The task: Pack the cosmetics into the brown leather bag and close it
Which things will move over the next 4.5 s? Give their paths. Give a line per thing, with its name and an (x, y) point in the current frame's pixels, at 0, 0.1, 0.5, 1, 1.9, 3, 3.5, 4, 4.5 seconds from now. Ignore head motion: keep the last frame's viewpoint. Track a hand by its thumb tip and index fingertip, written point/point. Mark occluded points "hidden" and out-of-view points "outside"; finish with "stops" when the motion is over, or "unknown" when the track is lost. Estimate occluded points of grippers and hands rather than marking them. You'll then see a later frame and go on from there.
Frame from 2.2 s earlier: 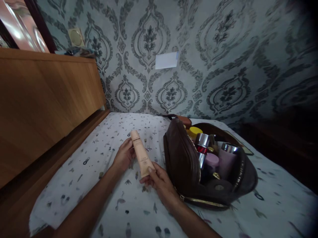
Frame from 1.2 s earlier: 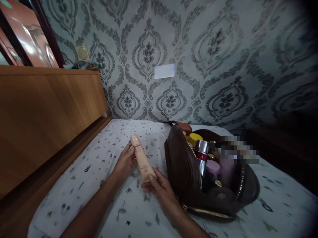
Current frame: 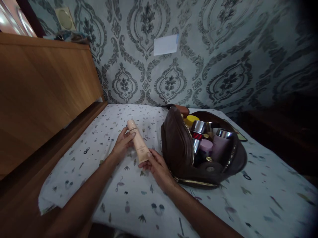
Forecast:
peach cosmetic tube: (139, 142) (138, 142) (135, 143) (133, 157) (136, 157) (162, 126) (211, 124) (220, 125) (214, 126)
left hand: (136, 133)/(133, 129) (135, 133)/(132, 128) (113, 123)/(124, 131) (135, 156)/(135, 151) (136, 155)/(136, 148) (181, 113)/(167, 107) (245, 115)/(220, 110) (249, 121)/(236, 119) (241, 119)/(231, 117)
right hand: (146, 152)/(143, 151) (144, 154)/(143, 151) (149, 151)/(148, 152) (149, 150)/(150, 156) (149, 151)/(147, 154) (150, 154)/(141, 154) (148, 154)/(140, 155) stops

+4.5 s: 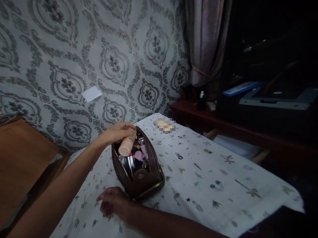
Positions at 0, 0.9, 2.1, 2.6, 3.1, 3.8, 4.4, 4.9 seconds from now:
peach cosmetic tube: (128, 144) (135, 138) (134, 141) (133, 139) (136, 124) (137, 142) (139, 149) (137, 150)
left hand: (135, 134)/(137, 131) (130, 135)/(136, 139) (127, 136)/(129, 135) (127, 141)/(129, 140) (126, 141)/(128, 141) (126, 142)/(128, 145) (127, 146)/(127, 146) (121, 136)/(126, 135)
right hand: (98, 196)/(97, 201) (96, 198)/(97, 203) (133, 146)/(136, 148) (138, 145)/(135, 147) (140, 103)/(140, 99) (121, 125)/(121, 124) (119, 133)/(121, 130) (140, 164)/(135, 150)

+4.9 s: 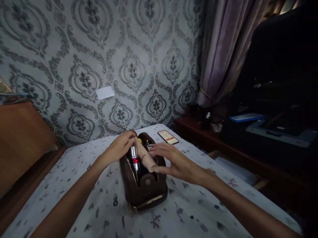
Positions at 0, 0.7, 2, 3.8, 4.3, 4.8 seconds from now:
peach cosmetic tube: (145, 155) (142, 152) (142, 151) (141, 147) stops
left hand: (134, 138)/(137, 138) (131, 137)/(137, 134) (134, 144)/(134, 146) (125, 131)/(127, 132) (128, 133)/(128, 130) (128, 129)/(127, 127)
right hand: (152, 169)/(148, 155) (150, 166)/(144, 157) (150, 164)/(144, 155) (137, 125)/(134, 130) unknown

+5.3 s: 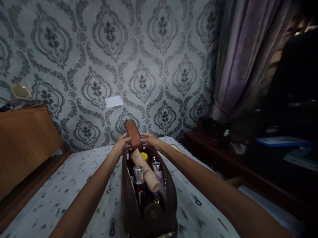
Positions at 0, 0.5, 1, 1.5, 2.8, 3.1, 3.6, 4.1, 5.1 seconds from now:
left hand: (132, 138)/(129, 133) (132, 139)/(129, 133) (132, 143)/(133, 139) (133, 148)/(135, 145) (147, 198)/(133, 204) (149, 203)/(136, 203) (144, 209)/(139, 213) (141, 222)/(151, 212) (144, 221)/(154, 215)
right hand: (139, 135)/(138, 135) (139, 139)/(139, 135) (139, 140)/(139, 140) (144, 147)/(141, 144) (169, 200)/(161, 190) (156, 214)/(152, 209) (155, 214)/(156, 213) (155, 212)/(153, 207) (155, 211)/(157, 193)

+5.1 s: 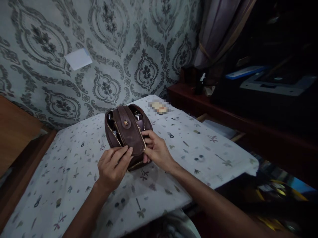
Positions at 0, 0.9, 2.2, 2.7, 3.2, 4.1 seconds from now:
brown leather bag: (129, 136) (131, 140) (139, 139) (138, 138) (137, 139) (134, 140)
left hand: (129, 155)/(135, 149) (107, 136)/(97, 122) (113, 108)/(119, 115) (118, 111)/(119, 114) (123, 109)/(120, 109) (126, 104)/(123, 104)
right hand: (136, 146)/(138, 136) (150, 126)/(147, 117) (130, 100)/(126, 106) (128, 101)/(125, 106) stops

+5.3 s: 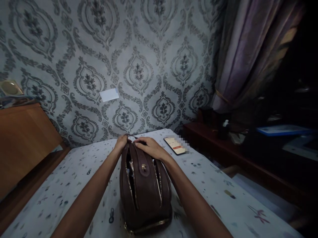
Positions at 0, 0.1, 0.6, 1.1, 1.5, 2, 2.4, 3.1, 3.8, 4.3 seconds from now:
right hand: (136, 144)/(132, 144) (136, 144)/(133, 144) (137, 143)/(134, 144) (136, 143)/(134, 145) (137, 142)/(134, 143) (142, 141)/(138, 139) (147, 141)/(143, 138) (146, 142)/(142, 138) (129, 139)/(125, 133) (129, 135)/(125, 128)

